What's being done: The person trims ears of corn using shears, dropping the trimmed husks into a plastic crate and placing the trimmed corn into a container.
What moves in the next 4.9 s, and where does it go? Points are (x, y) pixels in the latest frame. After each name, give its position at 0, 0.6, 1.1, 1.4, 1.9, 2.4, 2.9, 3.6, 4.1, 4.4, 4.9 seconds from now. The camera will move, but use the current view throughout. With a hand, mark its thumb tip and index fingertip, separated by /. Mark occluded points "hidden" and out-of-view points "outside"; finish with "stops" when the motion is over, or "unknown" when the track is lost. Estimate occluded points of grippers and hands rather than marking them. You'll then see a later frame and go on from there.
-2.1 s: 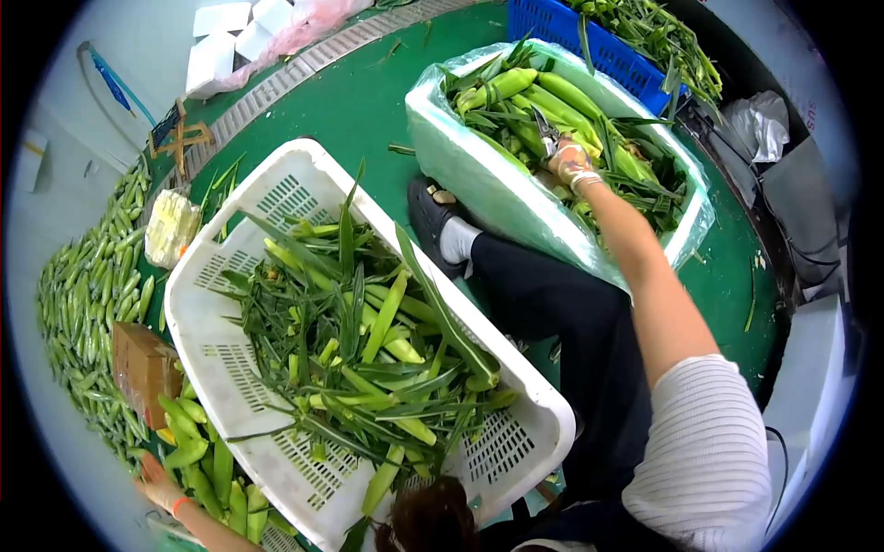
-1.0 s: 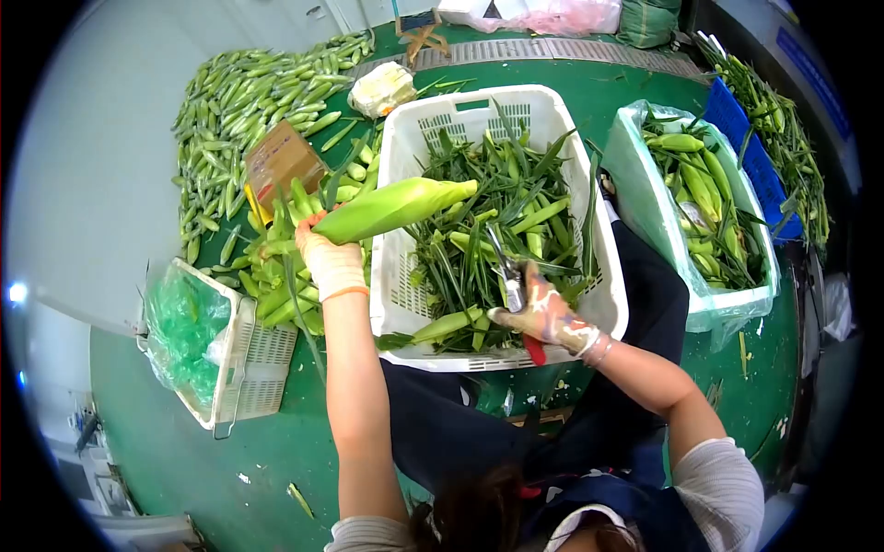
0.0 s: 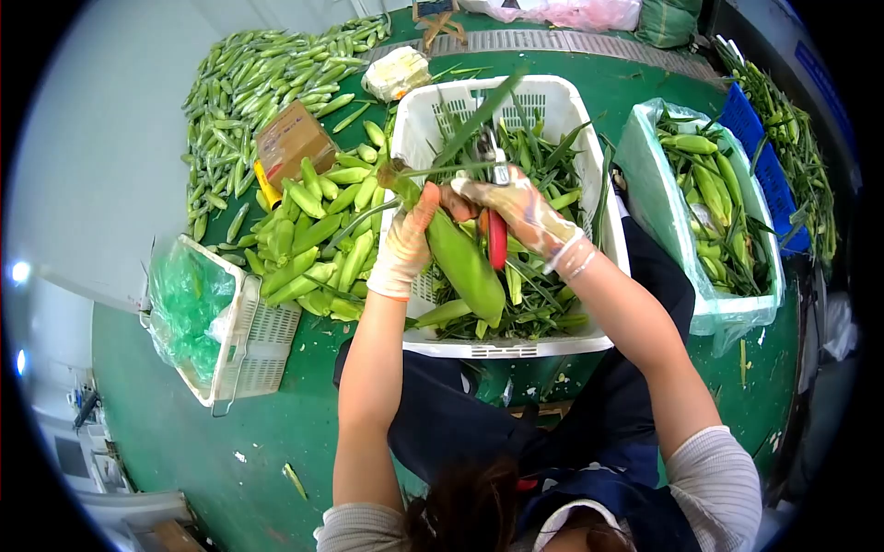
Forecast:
red-handled shears: (497, 186) (451, 200) (562, 197) (502, 227) (516, 234) (460, 258) (508, 239) (695, 187) (710, 194) (745, 227) (556, 225)
ear of corn: (459, 259) (426, 251) (367, 233) (412, 230) (389, 193) (383, 198) (413, 238) (311, 197) (341, 171) hidden hidden
ear of corn: hidden hidden hidden hidden hidden hidden hidden hidden hidden (705, 175) (421, 260)
left hand: (419, 186)/(454, 215) (357, 196)/(396, 164) (276, 209)/(321, 205) (336, 174)/(365, 188) (342, 173)/(373, 168) (343, 185)/(367, 181) (416, 224)/(435, 225) (284, 190)/(291, 194) (297, 146)/(295, 153) (461, 164)/(469, 171) (352, 221)/(373, 227)
right hand: (468, 188)/(472, 187) (426, 213)/(435, 196) (546, 190)/(555, 194) (486, 253)/(503, 225) (483, 253)/(493, 245) (433, 272)/(449, 262) (494, 271)/(501, 239) (679, 197)/(680, 200) (710, 208)/(714, 205) (730, 230)/(736, 207) (536, 241)/(545, 222)

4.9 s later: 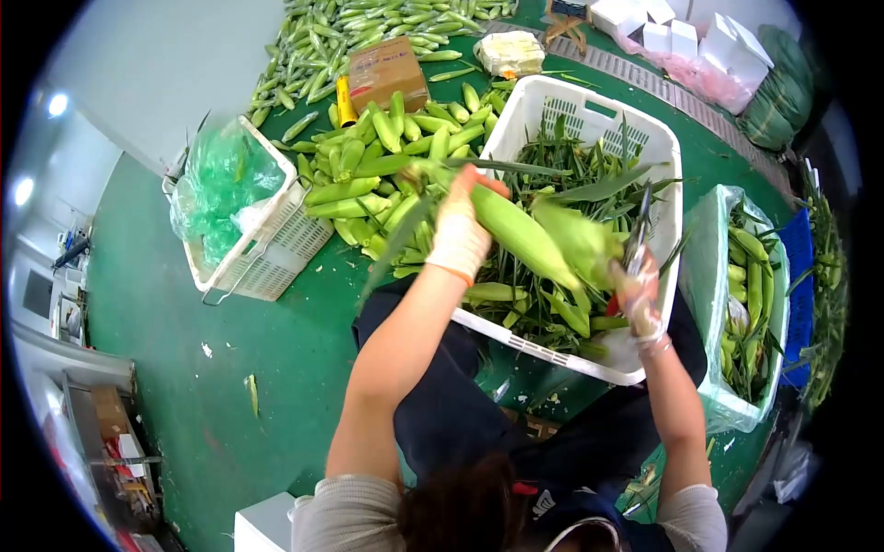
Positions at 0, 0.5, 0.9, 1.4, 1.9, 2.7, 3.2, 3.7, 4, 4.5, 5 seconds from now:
red-handled shears: (635, 255) (545, 269) (568, 251) (576, 274) (583, 235) (762, 294) (756, 314) (700, 315) (610, 295) (592, 294) (587, 259)
ear of corn: (514, 232) (443, 156) (497, 172) (487, 209) (538, 206) hidden hidden hidden hidden hidden hidden
ear of corn: hidden hidden hidden hidden hidden hidden (751, 292) (661, 261) (533, 173) (519, 183) (564, 220)
left hand: (464, 166)/(481, 181) (350, 151)/(380, 147) (423, 133)/(448, 137) (521, 189)/(508, 165) (531, 229)/(525, 199) (373, 119)/(344, 119) (455, 133)/(449, 137) (645, 197)/(649, 206) (464, 130)/(480, 140) (465, 119)/(485, 134) (572, 187)/(550, 185)
right hand: (613, 262)/(627, 249) (519, 284)/(556, 257) (546, 261)/(551, 257) (562, 301)/(583, 265) (573, 242)/(573, 252) (755, 296)/(758, 303) (749, 312)/(754, 316) (683, 329)/(696, 308) (590, 304)/(611, 284) (575, 303)/(587, 299) (553, 265)/(576, 237)

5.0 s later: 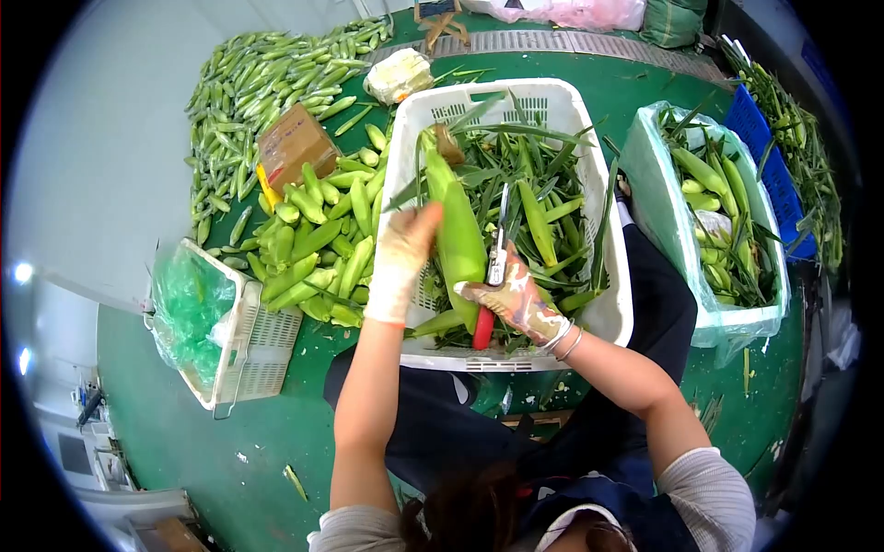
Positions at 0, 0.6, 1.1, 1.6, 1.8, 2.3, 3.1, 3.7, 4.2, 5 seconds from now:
red-handled shears: (496, 269) (518, 254) (527, 291) (610, 220) (705, 188) (694, 152) (520, 181) (503, 255) (475, 269) (508, 272)
ear of corn: (457, 241) (440, 285) (423, 287) (347, 226) (307, 205) hidden hidden hidden hidden hidden
ear of corn: (699, 170) (699, 170) (699, 170) (699, 170) (699, 170) (629, 208) (476, 282) (342, 216) (387, 218) (429, 299)
left hand: (445, 210)/(435, 211) (459, 294)/(452, 273) (426, 305)/(449, 275) (322, 189)/(343, 193) (274, 190)/(282, 199) (449, 152)/(451, 150) (481, 208)/(472, 205) (259, 232)/(285, 211) (298, 199)/(328, 197) (452, 288)/(453, 276)
right hand: (458, 293)/(479, 250) (512, 288)/(506, 255) (516, 324)/(509, 306) (599, 232)/(599, 243) (688, 190)/(695, 199) (695, 169)/(705, 159) (494, 201)/(500, 192) (493, 276)/(515, 233) (448, 291)/(461, 289) (503, 308)/(495, 263)

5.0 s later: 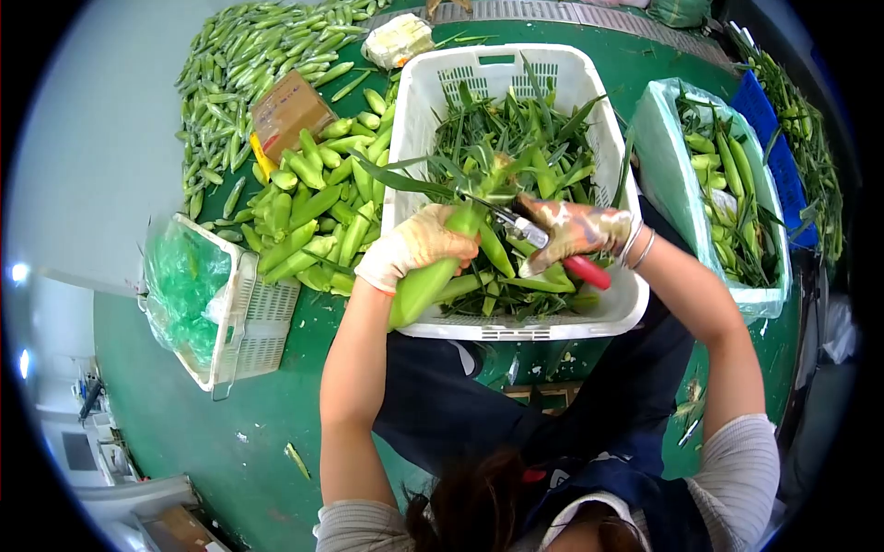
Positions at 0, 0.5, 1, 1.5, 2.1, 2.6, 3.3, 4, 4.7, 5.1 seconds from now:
red-handled shears: (533, 235) (619, 219) (699, 166) (784, 204) (541, 234) (446, 161) (452, 237) (500, 238) (540, 223) (542, 240)
ear of corn: (435, 265) (359, 207) hidden hidden hidden hidden hidden hidden hidden hidden
ear of corn: hidden hidden hidden (746, 164) (472, 229) (425, 229) (393, 186) (443, 195) (455, 223) (462, 223)
left hand: (476, 250)/(475, 238) (338, 156)/(355, 154) (256, 139)/(273, 140) (506, 133)/(502, 140) (381, 157)/(404, 166) (347, 181)/(372, 177) (328, 197)/(333, 182) (449, 175)/(439, 162) (444, 251)/(444, 208) (455, 258)/(463, 214)
right hand: (529, 272)/(517, 225) (613, 243)/(615, 237) (689, 181)/(693, 190) (771, 201)/(768, 203) (533, 252)/(552, 223) (436, 174)/(452, 154) (436, 255)/(458, 200) (472, 262)/(476, 250) (536, 252)/(545, 248) (536, 276)/(533, 251)

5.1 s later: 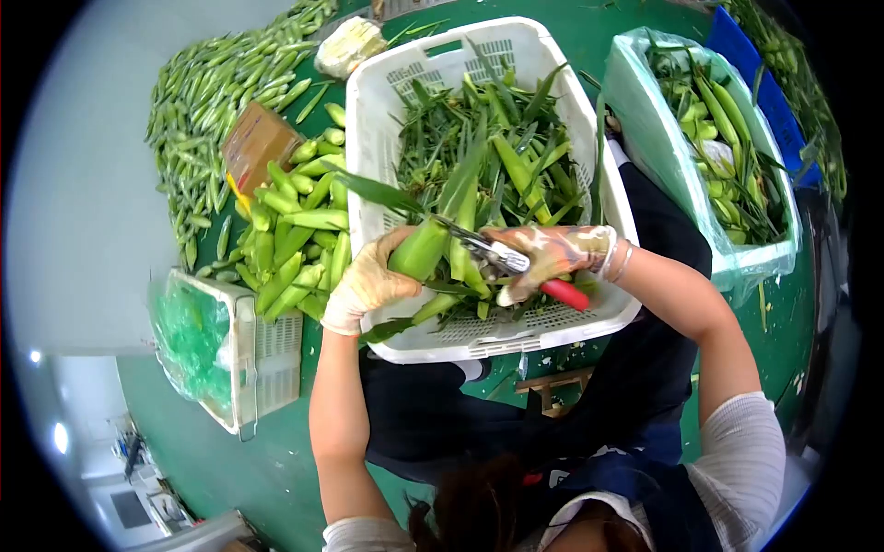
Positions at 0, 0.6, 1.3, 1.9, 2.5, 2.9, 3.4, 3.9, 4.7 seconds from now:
red-handled shears: (506, 258) (723, 152) (744, 141) (768, 146) (452, 282) (454, 272) (468, 239) (501, 277) (479, 210)
ear of corn: hidden hidden hidden (675, 164) (312, 220) (330, 228) (395, 289) (401, 329) (440, 260)
left hand: (417, 291)/(421, 238) (239, 210)/(233, 219) (278, 273)/(285, 279) (652, 211)/(631, 122) (245, 234)/(265, 221) (252, 224)/(275, 217) (416, 243)/(417, 235) (422, 347)/(447, 316) (469, 281)/(443, 228)
right hand: (503, 300)/(498, 270) (720, 165)/(727, 157) (744, 150)/(748, 150) (757, 180)/(758, 101) (429, 319)/(459, 266) (438, 304)/(454, 291) (452, 287)/(455, 235) (498, 324)/(487, 298) (470, 249)/(470, 240)

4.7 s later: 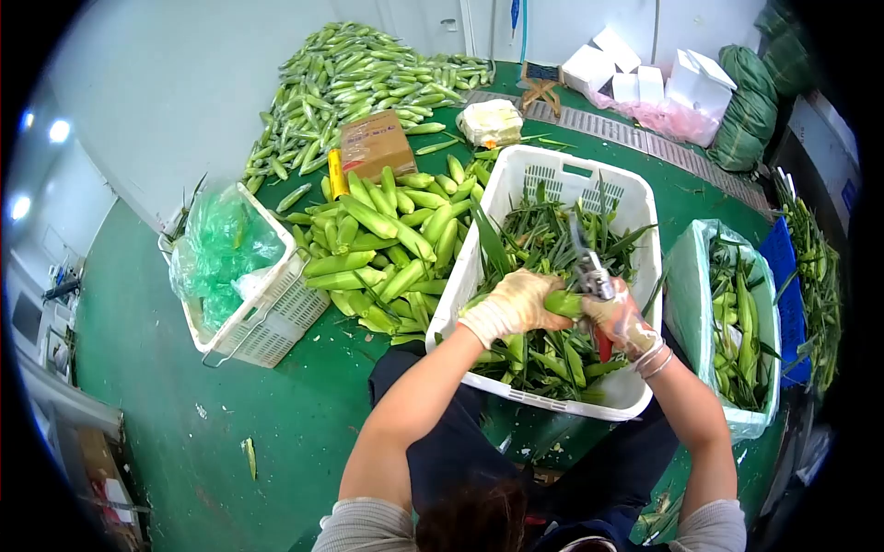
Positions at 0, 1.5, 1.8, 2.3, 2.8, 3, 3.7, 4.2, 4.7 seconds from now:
red-handled shears: (597, 280) (663, 308) (668, 304) (680, 280) (755, 355) (749, 355) (605, 311) (578, 327) (560, 282)
ear of corn: (552, 302) (570, 273) (580, 282) (449, 211) (405, 176) hidden hidden hidden hidden
ear of corn: hidden hidden hidden hidden hidden hidden (591, 288) (511, 245) (509, 264)
left hand: (566, 324)/(562, 283) (501, 239)/(509, 239) (511, 243)/(518, 244) (412, 173)/(416, 171) (386, 185)/(380, 179) (437, 226)/(433, 225) (612, 245)/(624, 253) (483, 192)/(492, 195) (478, 217)/(482, 218)
right hand: (580, 301)/(579, 298) (645, 300)/(638, 297) (651, 299)/(636, 303) (663, 282)/(674, 275) (749, 365)/(758, 366) (745, 369)/(754, 367) (612, 294)/(616, 274) (556, 348)/(572, 325) (537, 301)/(549, 284)

